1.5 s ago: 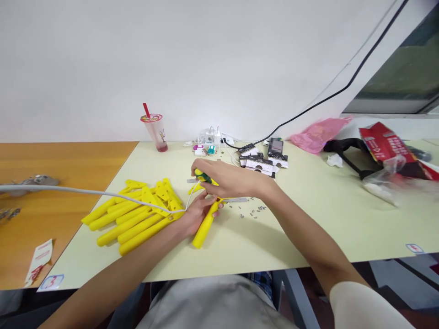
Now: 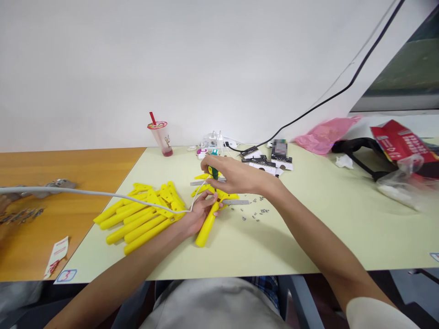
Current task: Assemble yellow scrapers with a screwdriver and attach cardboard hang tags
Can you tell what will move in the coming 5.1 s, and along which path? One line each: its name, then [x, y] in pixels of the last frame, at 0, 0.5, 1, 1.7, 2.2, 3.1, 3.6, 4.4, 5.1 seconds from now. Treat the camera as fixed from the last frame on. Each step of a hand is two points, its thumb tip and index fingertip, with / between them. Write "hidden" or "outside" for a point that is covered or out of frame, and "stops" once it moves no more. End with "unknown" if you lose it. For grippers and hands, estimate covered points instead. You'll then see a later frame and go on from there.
yellow scraper with metal blade: [212, 213] [211, 211] [212, 212] [210, 211] [212, 212] [212, 211] [210, 205] [217, 181] [212, 192]
green and yellow screwdriver: [215, 172] [217, 172] [215, 173] [214, 172] [212, 172] [223, 173] [222, 170] [245, 146] [237, 171]
left hand: [221, 195]/[214, 195] [221, 194]/[212, 195] [220, 195]/[213, 195] [220, 192]/[213, 192] [221, 193]/[214, 195] [220, 194]/[214, 191] [218, 190]/[214, 185] [222, 164]/[219, 165] [216, 177]/[213, 180]
right hand: [209, 180]/[206, 175] [212, 178]/[211, 176] [213, 180]/[211, 175] [209, 180]/[208, 174] [205, 181]/[203, 172] [218, 182]/[230, 179] [215, 179]/[229, 177] [232, 149]/[232, 148] [238, 176]/[232, 177]

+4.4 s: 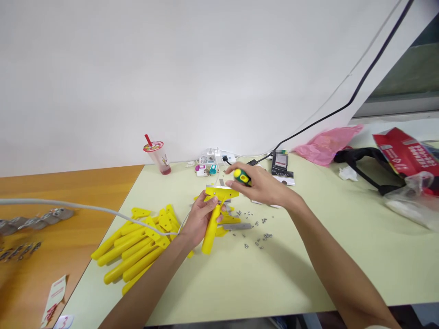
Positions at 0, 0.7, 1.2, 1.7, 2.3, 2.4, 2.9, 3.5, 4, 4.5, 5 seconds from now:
yellow scraper with metal blade: [215, 215] [212, 221] [211, 223] [211, 222] [212, 223] stops
green and yellow screwdriver: [242, 178] [236, 205] [232, 208] [233, 197] [235, 181] [234, 181] [234, 181] [233, 184] [233, 183] [237, 179] [237, 178]
left hand: [219, 197]/[217, 195] [214, 205]/[212, 206] [214, 206]/[212, 205] [215, 206]/[213, 206] [215, 207]/[213, 206] [215, 207]/[213, 206] [213, 206]/[212, 208] [215, 208]/[213, 207] stops
right hand: [229, 183]/[229, 178] [237, 212]/[231, 210] [234, 215]/[229, 215] unknown

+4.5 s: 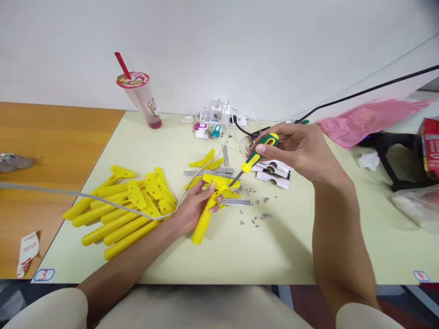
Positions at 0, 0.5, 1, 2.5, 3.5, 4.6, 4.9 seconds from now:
green and yellow screwdriver: [257, 154] [257, 153] [258, 153] [242, 177] [233, 179] [232, 176] [234, 171]
left hand: [216, 186]/[214, 184] [217, 186]/[214, 185] [216, 185]/[213, 185] [217, 186]/[210, 186] [214, 183]/[207, 185] [209, 180]/[200, 182] [211, 179]/[199, 182]
right hand: [253, 151]/[256, 146] [256, 141]/[260, 143] [257, 150]/[260, 143] [237, 186]/[228, 175] [236, 188]/[218, 185] [232, 185]/[215, 176] [231, 180]/[221, 172]

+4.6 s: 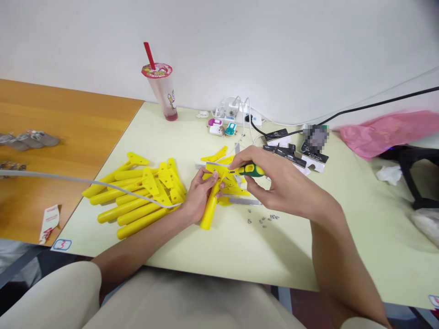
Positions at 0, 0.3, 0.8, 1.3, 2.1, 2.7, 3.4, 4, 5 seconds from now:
green and yellow screwdriver: [250, 170] [253, 165] [263, 155] [253, 159] [251, 159] [252, 156] [249, 157] [250, 156] [248, 160]
right hand: [248, 180]/[232, 169] [249, 174]/[240, 164] [257, 165]/[246, 150] [245, 168]/[239, 158] [245, 168]/[236, 153] [243, 166]/[240, 151] [243, 166]/[239, 152] [244, 166]/[240, 147] [240, 166]/[237, 156]

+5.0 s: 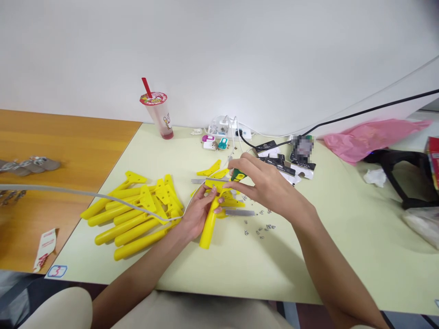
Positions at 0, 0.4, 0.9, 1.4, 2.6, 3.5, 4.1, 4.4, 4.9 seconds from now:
yellow scraper with metal blade: [213, 207] [210, 203] [217, 201] [243, 173] [255, 117] [233, 150] [222, 132] [213, 109] [220, 108]
green and yellow screwdriver: [237, 175] [236, 175] [248, 167] hidden [296, 162] [326, 146] [345, 143] [307, 152] [266, 162]
black and white cardboard hang tag: [304, 169] [304, 169] [304, 169] [304, 169] [294, 168] [310, 152] [329, 89] [282, 121] [237, 151]
left hand: [220, 189]/[212, 191] [219, 189]/[208, 187] [226, 187]/[213, 183] [272, 146]/[242, 143] [294, 93]/[253, 86] [266, 118]/[252, 117] [235, 97]/[221, 90] [210, 66]/[191, 55] [226, 77]/[198, 76]
right hand: [230, 181]/[227, 172] [239, 181]/[227, 171] [243, 180]/[240, 152] unknown

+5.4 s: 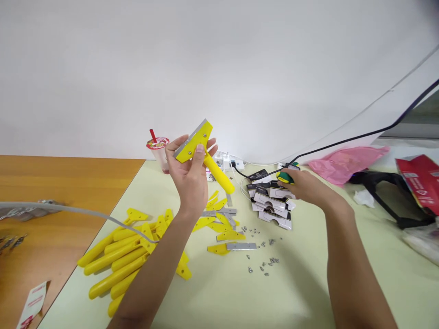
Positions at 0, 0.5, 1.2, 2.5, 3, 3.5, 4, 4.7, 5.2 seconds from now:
yellow scraper with metal blade: [206, 158] [218, 162] [224, 165] [194, 161] [191, 162] [230, 183] [223, 192] [235, 212] [239, 205]
green and yellow screwdriver: [286, 176] [270, 187] [254, 204] [236, 196] [246, 203] [256, 214] [252, 194] [275, 195] [311, 183]
black and white cardboard hang tag: [288, 187] [294, 192] [302, 198] [302, 198] [302, 198] [302, 198] [302, 198] hidden hidden
black and white cardboard hang tag: [270, 202] [270, 202] [261, 225] [219, 179] [224, 177] [236, 185] [237, 187] [249, 197] [271, 188]
left hand: [205, 142]/[189, 138] [219, 147]/[207, 141] [228, 149]/[210, 142] [187, 139]/[173, 139] [183, 145]/[164, 120] [236, 161]/[238, 150] [251, 198]/[254, 196] [236, 174]/[235, 170] [276, 216]/[259, 204]
right hand: [285, 186]/[279, 181] [266, 194]/[273, 193] [257, 217]/[255, 207] [259, 198]/[233, 194] [273, 196]/[240, 197] [281, 203]/[251, 207] [262, 197]/[242, 190] [269, 199]/[266, 205] [273, 179]/[300, 191]

